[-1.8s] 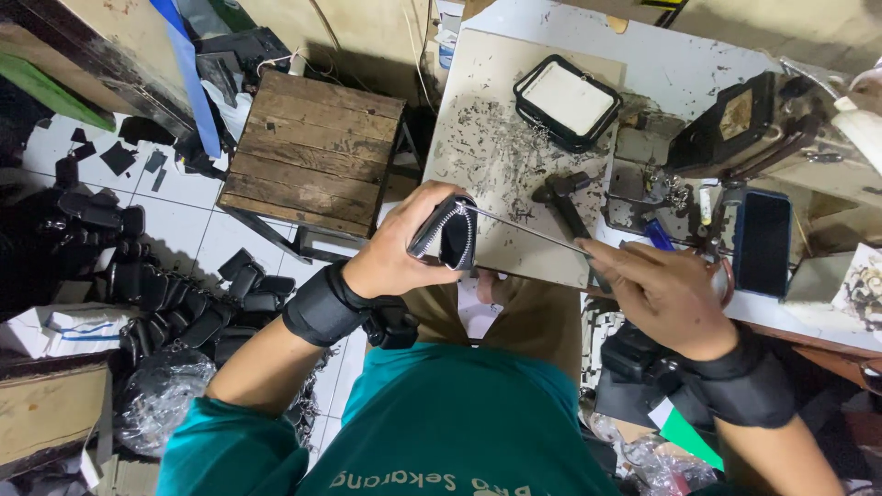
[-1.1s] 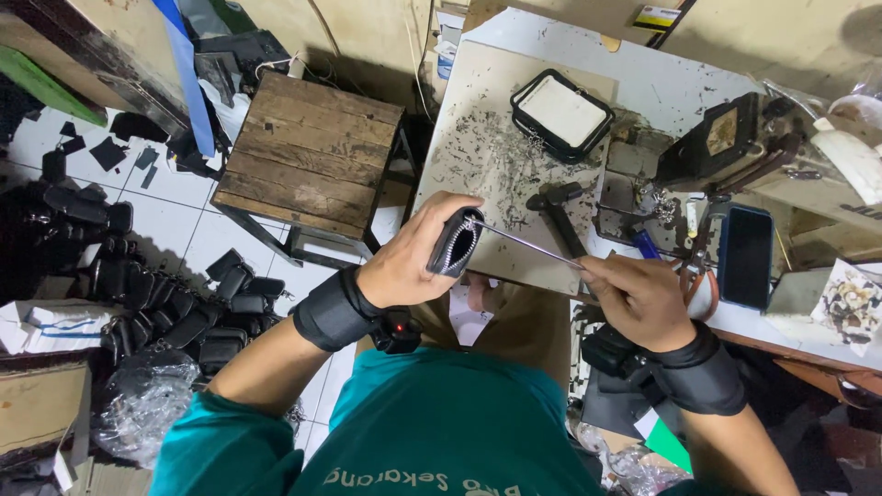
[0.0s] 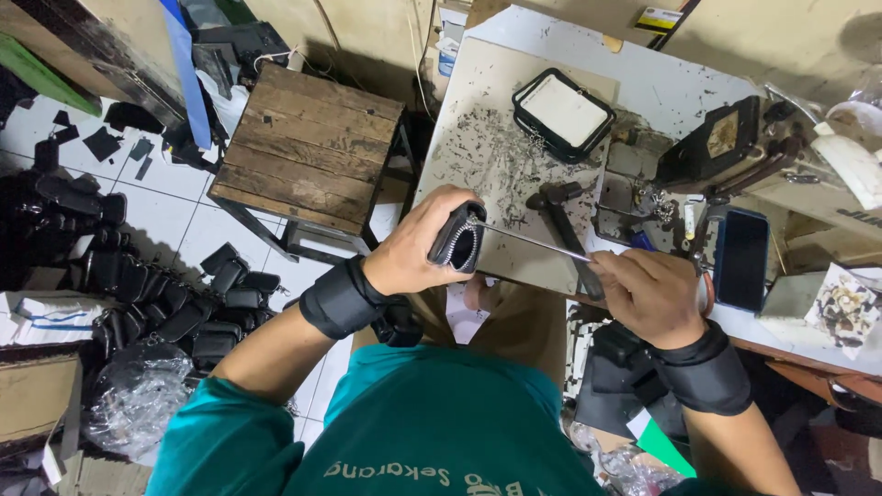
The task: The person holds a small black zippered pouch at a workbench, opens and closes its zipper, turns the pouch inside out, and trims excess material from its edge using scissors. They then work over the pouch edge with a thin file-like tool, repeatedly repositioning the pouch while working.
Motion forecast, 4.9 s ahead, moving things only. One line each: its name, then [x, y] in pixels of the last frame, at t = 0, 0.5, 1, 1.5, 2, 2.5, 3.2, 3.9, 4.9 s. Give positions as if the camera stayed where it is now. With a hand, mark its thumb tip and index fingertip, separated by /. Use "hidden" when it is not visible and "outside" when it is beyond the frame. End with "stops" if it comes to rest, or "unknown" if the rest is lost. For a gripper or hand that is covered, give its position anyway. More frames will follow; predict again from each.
small black zippered pouch: [458, 237] [458, 242] [455, 227] [456, 214] [444, 196] [449, 200] [441, 197] [437, 194] [433, 187]
thin metal file-like tool: [551, 248] [553, 249] [549, 247] [554, 232] [522, 274] [505, 250] [501, 240] [494, 238] [485, 229]
left hand: [477, 264]/[480, 196] [480, 276]/[482, 198] [485, 260]/[470, 185] [485, 270]/[463, 174] [470, 219]/[444, 145] [468, 224]/[447, 152] [462, 210]/[438, 152] [463, 214]/[430, 144] [467, 204]/[428, 136]
right hand: [604, 264]/[585, 252] [599, 268]/[582, 256] [607, 261]/[580, 256] [599, 258]/[585, 240] [565, 331]/[544, 295] [544, 300]/[516, 267] [538, 294]/[507, 253] [534, 284]/[501, 254] [525, 276]/[490, 248]

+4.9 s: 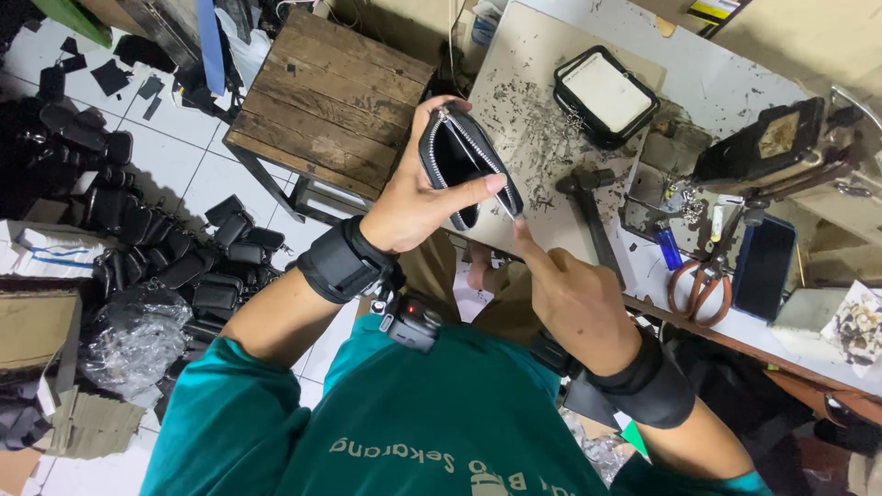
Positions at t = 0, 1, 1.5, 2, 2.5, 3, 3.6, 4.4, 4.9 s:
small black zippered pouch: [464, 161] [475, 190] [471, 191] [472, 190] [473, 197] [474, 191] [473, 195] [477, 195] [479, 201]
thin metal file-like tool: [510, 212] [520, 231] [518, 239] [511, 240] [515, 237] [509, 241] [508, 240] [511, 243] [517, 243]
left hand: [500, 183]/[465, 106] [499, 205]/[481, 142] [493, 209]/[471, 144] [493, 204]/[470, 146] [495, 215]/[476, 151] [502, 212]/[472, 148] [497, 209]/[473, 152] [501, 210]/[476, 150] [504, 217]/[482, 157]
right hand: [546, 265]/[514, 233] [559, 279]/[541, 267] [537, 284]/[539, 257] [535, 288]/[531, 260] [553, 279]/[542, 257] [539, 282]/[531, 259] [536, 286]/[531, 263] [543, 287]/[533, 266] [557, 280]/[540, 264]

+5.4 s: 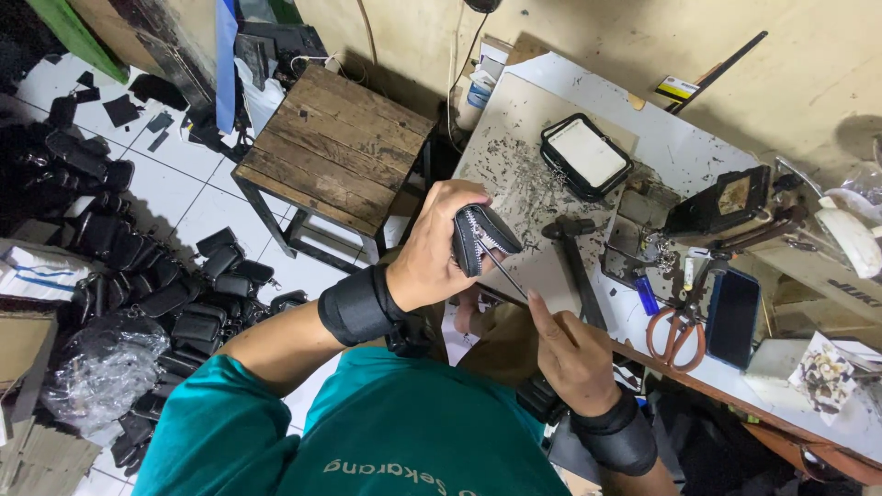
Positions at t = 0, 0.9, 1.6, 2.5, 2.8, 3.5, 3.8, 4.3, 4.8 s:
right hand: [556, 320]/[535, 302] [551, 319]/[533, 298] [533, 328]/[534, 299] [530, 328]/[527, 298] [530, 326]/[527, 297] [529, 326]/[524, 299] [545, 320]/[530, 300] [552, 322]/[533, 303] [541, 320]/[524, 290]

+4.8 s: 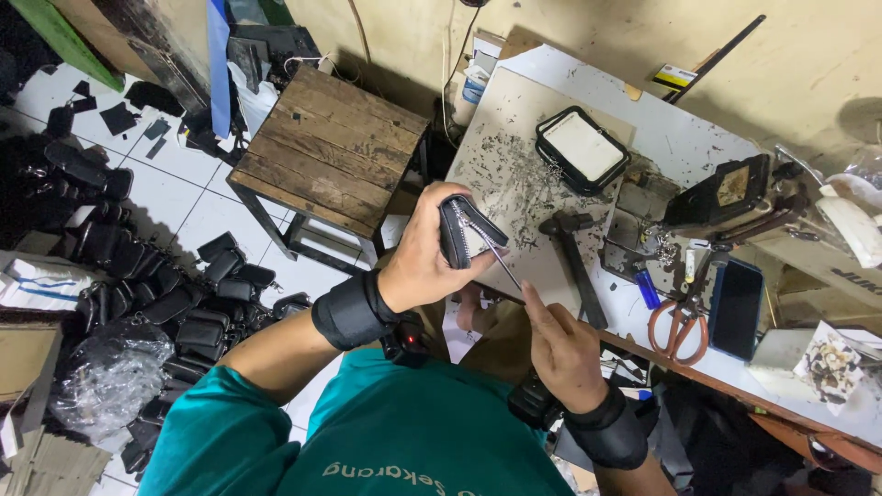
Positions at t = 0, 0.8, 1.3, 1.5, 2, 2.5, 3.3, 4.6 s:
small black zippered pouch: [469, 227] [472, 242] [470, 245] [473, 247] [474, 246] [477, 248] [469, 231] [465, 259]
thin metal file-like tool: [507, 270] [496, 284] [494, 290] [496, 295] [493, 294] [498, 298] [498, 275] [548, 286]
left hand: [497, 251]/[467, 195] [489, 257]/[467, 214] [492, 267]/[462, 218] [485, 266]/[462, 224] [486, 270]/[463, 226] [490, 270]/[469, 227] [485, 243]/[465, 194] [483, 302]/[492, 236]
right hand: [540, 317]/[522, 287] [525, 328]/[520, 306] [521, 332]/[517, 311] [521, 332]/[518, 310] [521, 336]/[515, 315] [522, 336]/[521, 315] [521, 329]/[517, 296] [623, 313]/[590, 291]

